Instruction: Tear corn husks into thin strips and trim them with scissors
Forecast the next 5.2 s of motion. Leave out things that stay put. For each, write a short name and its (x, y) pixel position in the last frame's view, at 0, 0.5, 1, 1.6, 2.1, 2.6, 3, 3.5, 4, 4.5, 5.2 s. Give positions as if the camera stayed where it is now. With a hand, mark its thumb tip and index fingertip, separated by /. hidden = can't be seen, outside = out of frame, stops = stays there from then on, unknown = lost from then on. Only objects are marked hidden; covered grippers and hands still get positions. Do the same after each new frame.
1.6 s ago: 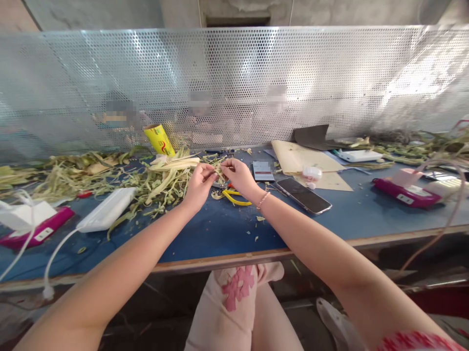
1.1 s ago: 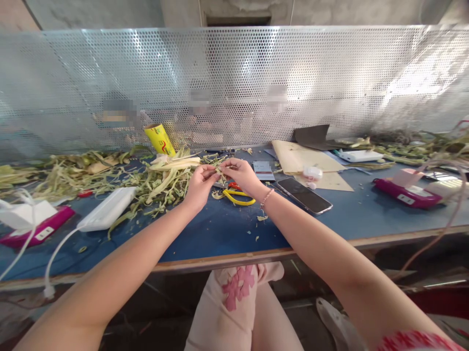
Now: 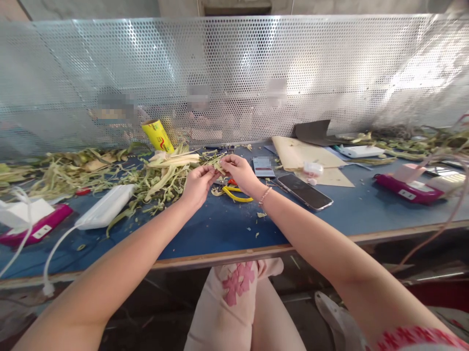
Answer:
small green corn husk piece: (218, 166) (219, 167) (217, 168) (212, 172) (214, 172) (214, 171) (209, 174) (211, 172) stops
left hand: (218, 170)/(213, 172) (219, 171)/(215, 173) (218, 166)/(215, 171) (211, 163)/(206, 171) (210, 165)/(208, 173) (210, 164)/(211, 174) (208, 166)/(209, 176) (209, 165)/(207, 171) (208, 164)/(205, 168) (205, 166)/(204, 168) (208, 164)/(209, 174)
right hand: (218, 163)/(220, 165) (218, 163)/(220, 165) (216, 163)/(222, 167) (210, 166)/(218, 170) (213, 163)/(217, 169) (218, 164)/(219, 168) (211, 171)/(213, 174) (213, 168)/(216, 173) (216, 166)/(218, 170) (212, 166)/(216, 175) (214, 167)/(218, 174)

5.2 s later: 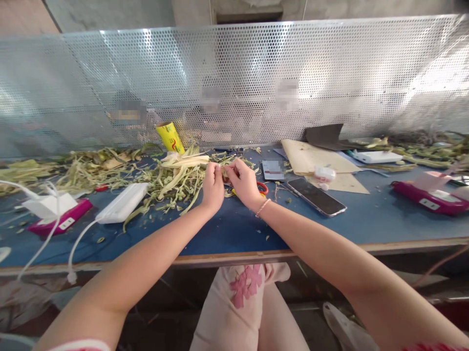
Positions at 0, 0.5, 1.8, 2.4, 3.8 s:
left hand: (221, 164)/(220, 174) (222, 163)/(220, 172) (225, 166)/(224, 173) (222, 169)/(221, 175) (217, 158)/(215, 166)

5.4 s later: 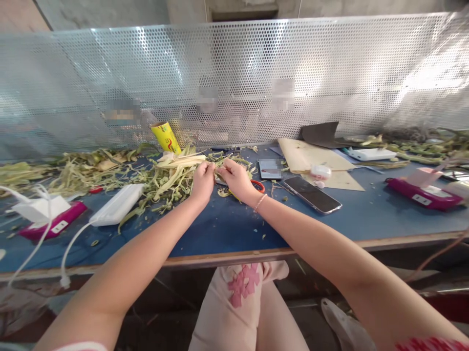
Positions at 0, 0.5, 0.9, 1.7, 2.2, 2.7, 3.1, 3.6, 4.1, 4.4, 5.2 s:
left hand: (215, 161)/(213, 172) (218, 163)/(216, 173) (219, 165)/(216, 173) (221, 170)/(219, 176) (219, 174)/(218, 178) (218, 175)/(219, 177) (221, 173)/(219, 176) (222, 173)/(221, 176) (221, 174)/(219, 179) (221, 172)/(221, 177) (218, 169)/(224, 171)

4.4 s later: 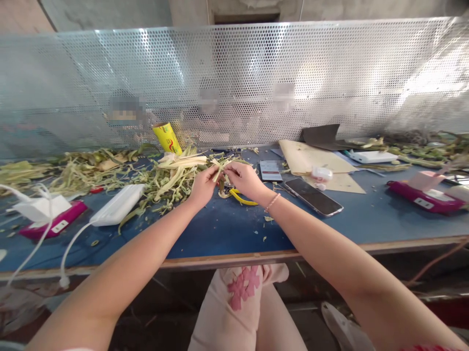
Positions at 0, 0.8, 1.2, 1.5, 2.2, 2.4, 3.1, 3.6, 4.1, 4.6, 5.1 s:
small green corn husk piece: (221, 170) (223, 170) (223, 171) (224, 173) (220, 170) (219, 168) (218, 177) (221, 177) (218, 179) (217, 181) (223, 172)
left hand: (223, 173)/(222, 179) (220, 170)/(226, 172) (223, 175)/(225, 180) (225, 175)/(225, 180) (221, 168)/(220, 179) (221, 167)/(220, 178) (219, 174)/(218, 183) (221, 168)/(218, 188) unknown
right hand: (227, 172)/(227, 178) (228, 171)/(223, 166) (227, 173)/(228, 177) (230, 173)/(227, 176) (226, 176)/(224, 180) (224, 177)/(222, 179) (222, 177)/(222, 181) (225, 178)/(224, 183) (223, 183)/(222, 184) (220, 183)/(221, 186) (231, 174)/(225, 176)

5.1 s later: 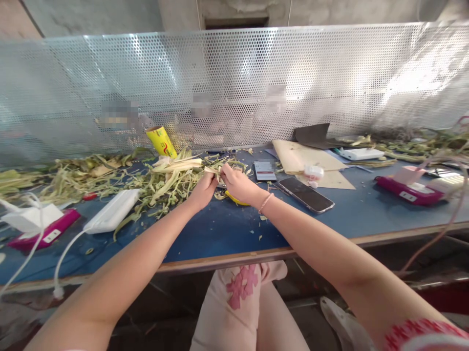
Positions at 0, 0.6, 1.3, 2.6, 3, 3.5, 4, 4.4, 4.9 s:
left hand: (220, 178)/(220, 180) (210, 171)/(217, 174) (208, 173)/(214, 179) (211, 165)/(208, 180) (209, 165)/(207, 179) (219, 170)/(215, 177) (225, 176)/(222, 184) (226, 180)/(221, 186) (227, 182)/(220, 187)
right hand: (226, 176)/(220, 178) (216, 176)/(210, 176) (222, 173)/(218, 174) (218, 180)/(221, 184) (217, 180)/(221, 184) (222, 173)/(227, 179) (224, 166)/(227, 171) (225, 164)/(229, 171) (226, 165)/(232, 173)

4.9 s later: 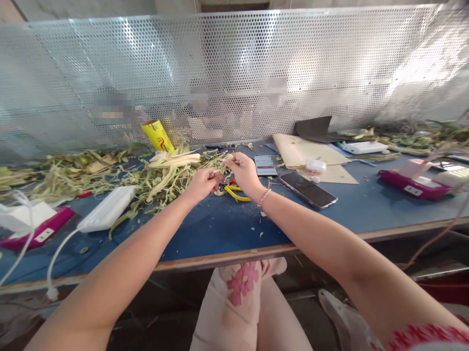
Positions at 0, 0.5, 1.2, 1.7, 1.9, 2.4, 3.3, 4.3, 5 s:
left hand: (226, 177)/(218, 183) (216, 167)/(212, 175) (224, 172)/(221, 169) (220, 170)/(219, 167) (219, 171)/(215, 167) (222, 178)/(221, 177) (217, 165)/(213, 167) (222, 174)/(219, 174) (214, 167)/(214, 170)
right hand: (225, 160)/(231, 168) (220, 164)/(227, 171) (221, 163)/(226, 165) (221, 170)/(216, 165) (225, 171)/(214, 163) (216, 171)/(212, 175) (222, 164)/(214, 164) (213, 167)/(222, 174) (217, 166)/(219, 167)

